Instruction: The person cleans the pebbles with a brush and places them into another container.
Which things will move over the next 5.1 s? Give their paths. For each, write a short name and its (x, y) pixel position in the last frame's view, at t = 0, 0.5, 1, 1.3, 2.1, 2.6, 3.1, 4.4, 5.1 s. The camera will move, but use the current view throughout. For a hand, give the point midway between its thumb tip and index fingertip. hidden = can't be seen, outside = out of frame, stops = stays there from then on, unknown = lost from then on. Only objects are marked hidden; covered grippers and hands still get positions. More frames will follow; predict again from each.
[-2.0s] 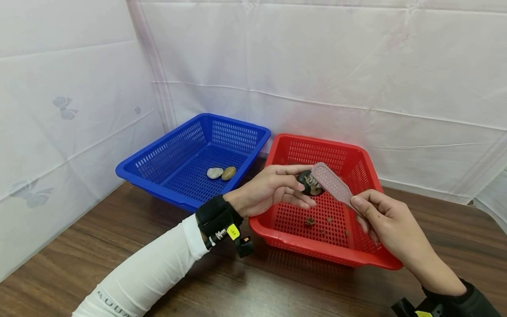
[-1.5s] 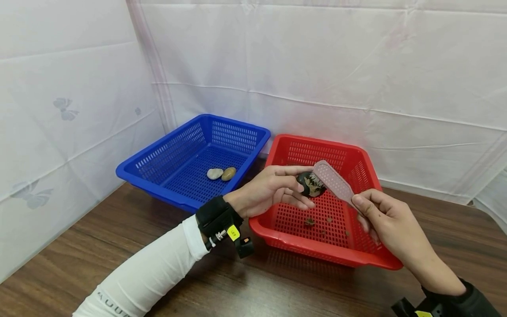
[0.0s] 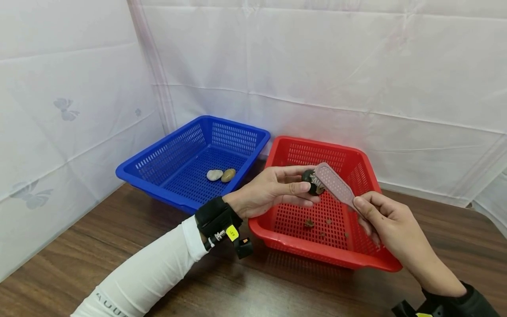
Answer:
black oval pebble: (313, 182) (312, 181) (312, 180) (312, 179) (311, 177) (310, 175) (313, 177) (309, 177) (300, 182)
right hand: (349, 207) (350, 207) (351, 207) (352, 206) (357, 205) (351, 208) (353, 205) (359, 208) (350, 210)

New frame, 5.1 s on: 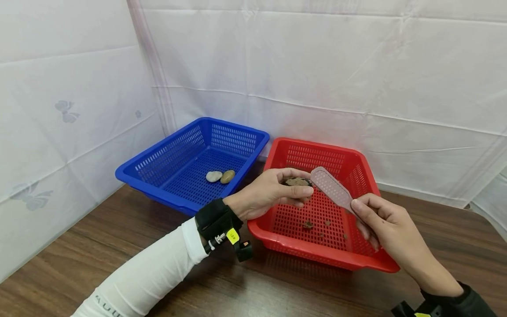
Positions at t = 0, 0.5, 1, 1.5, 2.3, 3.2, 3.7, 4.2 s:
black oval pebble: (299, 183) (303, 181) (309, 181) (304, 190) (312, 190) (313, 194) (314, 197) (315, 198)
left hand: (305, 183) (297, 177) (298, 173) (302, 177) (306, 185) (307, 189) (307, 192) (308, 195)

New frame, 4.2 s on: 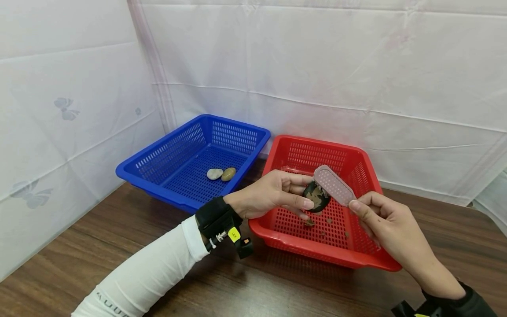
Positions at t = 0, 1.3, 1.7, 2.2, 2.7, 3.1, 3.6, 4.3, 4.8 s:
black oval pebble: (317, 196) (312, 186) (312, 193) (314, 196) (313, 188) (310, 181) (314, 178) (312, 182) (310, 184)
pink cleaning brush: (348, 197) (349, 196) (341, 202) (343, 200) (348, 194) (346, 197) (337, 206) (339, 202) (341, 200)
left hand: (309, 193) (308, 184) (308, 187) (311, 194) (309, 185) (302, 170) (302, 174) stops
right hand: (346, 212) (349, 211) (341, 216) (343, 214) (348, 210) (345, 214) (337, 219) (342, 216) (342, 214)

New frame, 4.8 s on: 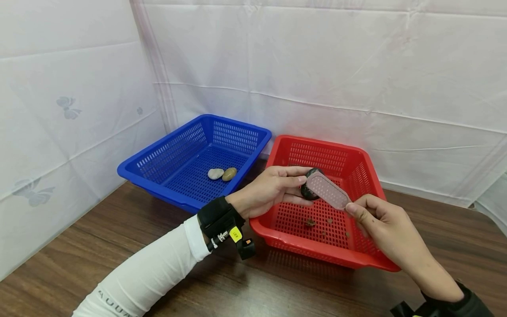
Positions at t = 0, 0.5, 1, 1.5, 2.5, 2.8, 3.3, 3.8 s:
black oval pebble: (311, 184) (313, 187) (315, 191) (312, 184) (295, 184) (296, 190) (297, 184) (291, 169)
pink cleaning brush: (342, 201) (345, 200) (354, 190) (344, 203) (353, 198) (357, 192) (357, 191) (372, 179)
left hand: (305, 176) (306, 176) (309, 181) (305, 176) (303, 171) (310, 179) (301, 173) (294, 160)
right hand: (343, 215) (345, 213) (353, 207) (346, 218) (358, 211) (361, 207) (362, 208) (368, 199)

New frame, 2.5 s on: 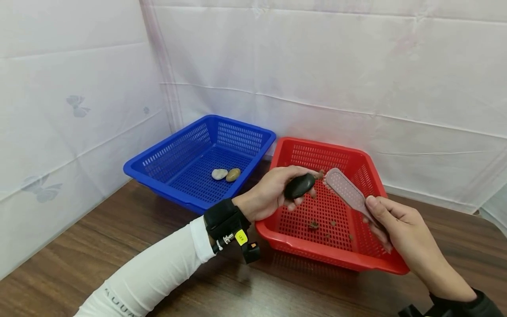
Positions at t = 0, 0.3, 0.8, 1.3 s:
black oval pebble: (299, 186) (300, 192) (301, 186) (296, 171)
pink cleaning brush: (357, 201) (361, 195) (361, 195) (376, 182)
left hand: (307, 173) (314, 181) (306, 175) (299, 162)
right hand: (362, 214) (365, 211) (365, 211) (372, 202)

